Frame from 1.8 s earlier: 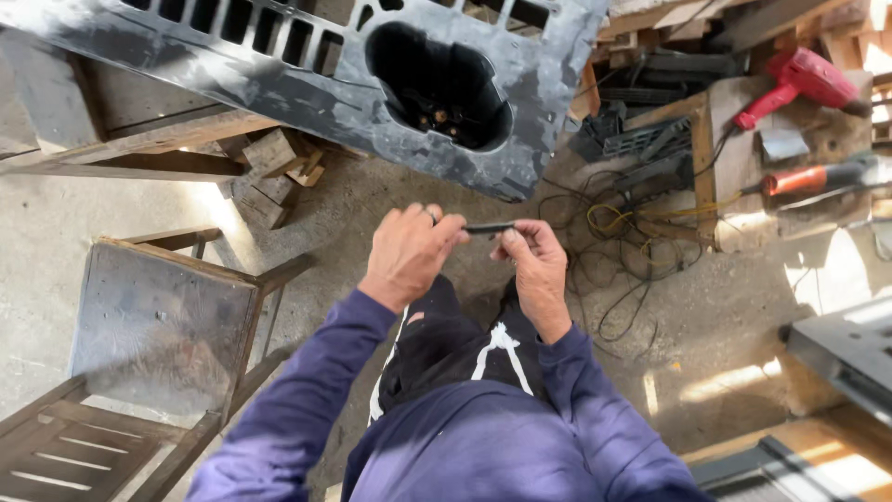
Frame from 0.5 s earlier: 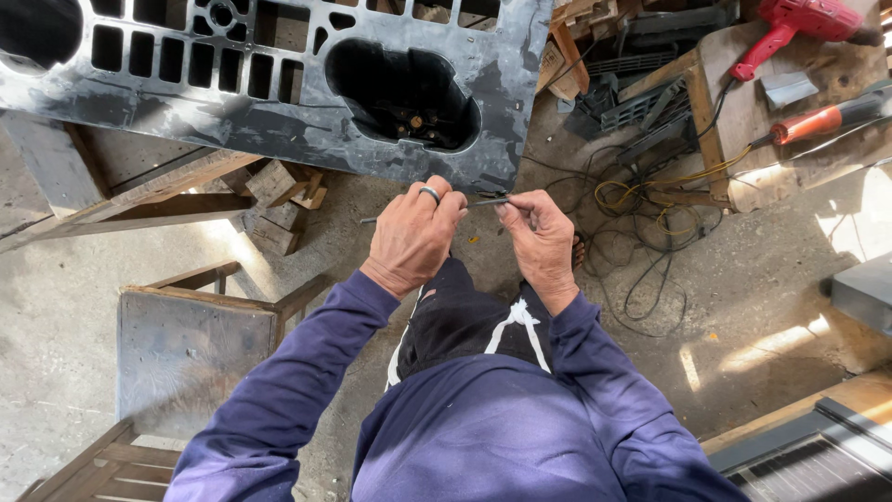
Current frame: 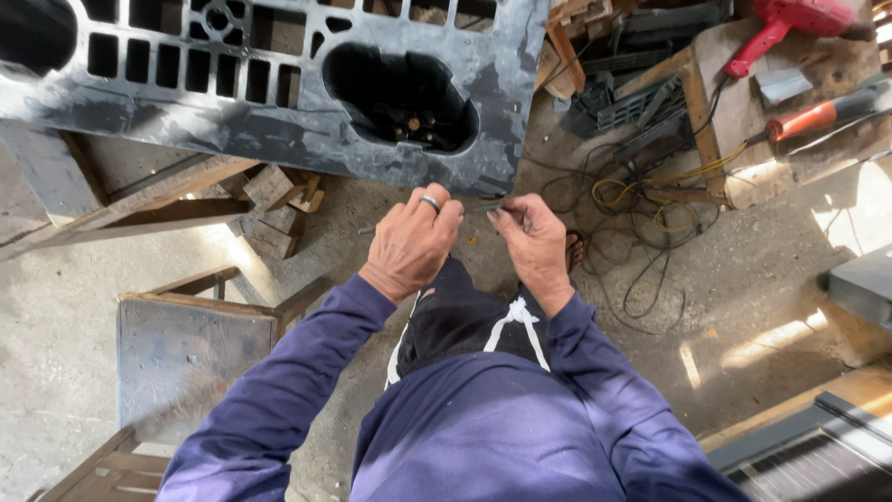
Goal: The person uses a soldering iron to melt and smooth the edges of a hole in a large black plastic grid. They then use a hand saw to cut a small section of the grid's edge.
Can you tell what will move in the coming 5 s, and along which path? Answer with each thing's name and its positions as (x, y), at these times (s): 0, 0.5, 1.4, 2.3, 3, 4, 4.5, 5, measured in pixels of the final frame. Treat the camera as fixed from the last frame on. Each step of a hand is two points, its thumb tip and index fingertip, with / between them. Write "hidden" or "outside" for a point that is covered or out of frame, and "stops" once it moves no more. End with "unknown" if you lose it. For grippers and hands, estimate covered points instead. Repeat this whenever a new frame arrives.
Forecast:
black plastic strip: (471, 209) (469, 207) (406, 154) (406, 162) (400, 155) (411, 141) (448, 172) (461, 122)
left hand: (457, 218)/(455, 213) (457, 211)/(452, 206) (413, 205)/(382, 150) (413, 194)/(387, 136) (411, 184)/(381, 123) (432, 176)/(391, 96) (442, 184)/(437, 163) (447, 130)/(449, 113)
right hand: (496, 214)/(501, 209) (496, 212)/(502, 210) (510, 200)/(480, 199) (504, 179)/(479, 176) (508, 168)/(480, 166) (504, 187)/(485, 170) (494, 248)/(483, 233) (490, 203)/(481, 185)

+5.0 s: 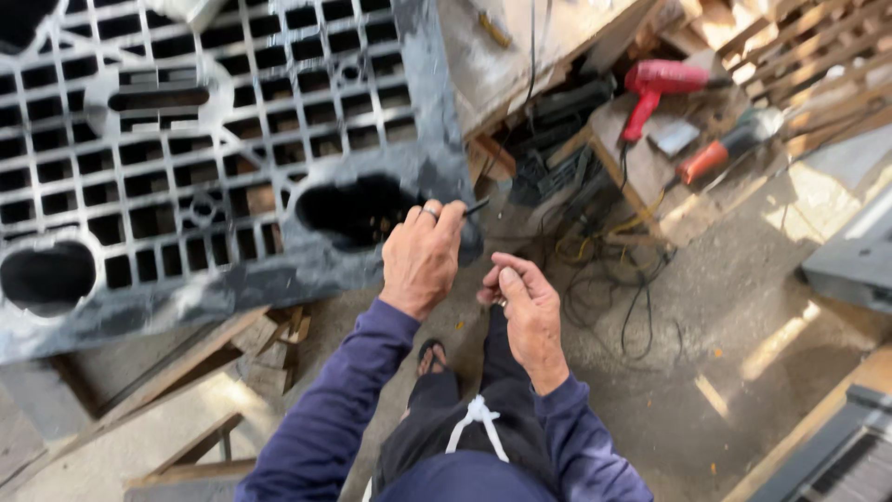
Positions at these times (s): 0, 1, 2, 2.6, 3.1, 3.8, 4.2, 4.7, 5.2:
black plastic strip: (471, 209) (502, 139) (506, 327) (541, 300) (541, 298) (538, 294) (539, 295) (539, 291) (539, 307)
hand saw with blue and green handle: hidden outside (598, 326) (640, 352) (620, 364) (622, 362) (625, 362) (616, 359) (620, 357)
left hand: (460, 218)/(460, 204) (485, 155)/(493, 124) (494, 336)/(492, 318) (526, 313)/(528, 301) (531, 310)/(528, 306) (527, 305)/(523, 305) (528, 302)/(523, 305) (528, 300)/(527, 302) (527, 312)/(527, 312)
right hand: (507, 271)/(496, 256) outside (602, 372)/(614, 339) (643, 402)/(651, 370) (626, 410)/(633, 376) (626, 406)/(633, 373) stops

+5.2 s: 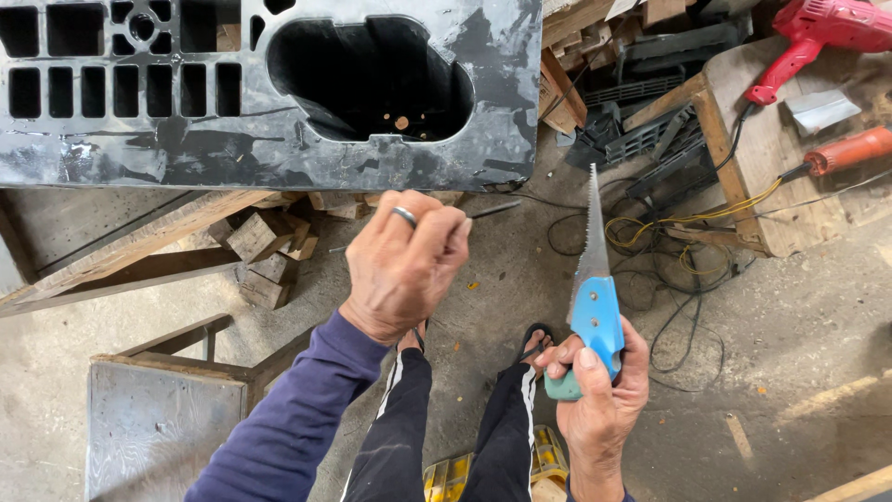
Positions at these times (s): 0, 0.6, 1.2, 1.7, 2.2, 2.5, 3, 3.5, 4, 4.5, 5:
black plastic strip: (477, 213) (482, 105) (518, 57) (514, 39) (516, 45) (520, 29) (514, 16) (511, 41) (510, 46) (514, 17) (523, 34)
hand saw with blue and green handle: (594, 301) (550, 316) (525, 308) (525, 288) (523, 300) (524, 273) (510, 258) (508, 269) (540, 268) (510, 273) (540, 262)
left hand: (462, 219)/(455, 217) (472, 102)/(463, 98) (509, 56)/(501, 48) (502, 49)/(494, 40) (508, 38)/(495, 35) (509, 38)/(504, 16) (496, 34)/outside (496, 32)/outside (493, 62)/(485, 51) (502, 44)/(499, 8) (504, 56)/(500, 32)
right hand: (584, 356)/(605, 317) (565, 359)/(556, 317) (538, 342)/(544, 293) (540, 327)/(547, 281) (535, 322)/(543, 274) (536, 311)/(541, 263) (521, 300)/(527, 252) (523, 294)/(527, 244) (555, 300)/(550, 255) (518, 302)/(524, 255) (561, 298)/(556, 253)

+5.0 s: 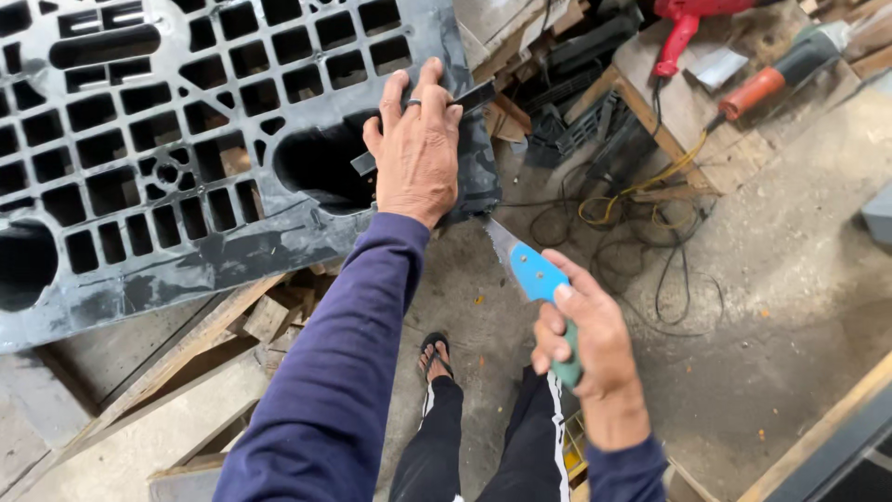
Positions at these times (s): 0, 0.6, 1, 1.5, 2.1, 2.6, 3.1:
black plastic strip: (467, 102) (474, 81) (502, 100) (502, 110) (510, 102) (498, 123) (495, 135)
hand saw with blue and green handle: (534, 275) (524, 323) (516, 311) (512, 302) (504, 286) (501, 318) (488, 304)
left hand: (456, 121)/(449, 104) (461, 96)/(448, 53) (488, 99)/(486, 63) (497, 105)/(491, 82) (496, 115)/(491, 90) (483, 121)/(479, 91) (480, 127)/(481, 106)
right hand: (560, 299)/(545, 264) (546, 362)/(542, 317) (532, 340)/(530, 296) (524, 319)/(520, 279) (520, 316)/(517, 279) (519, 336)/(514, 293) (504, 309)/(504, 272)

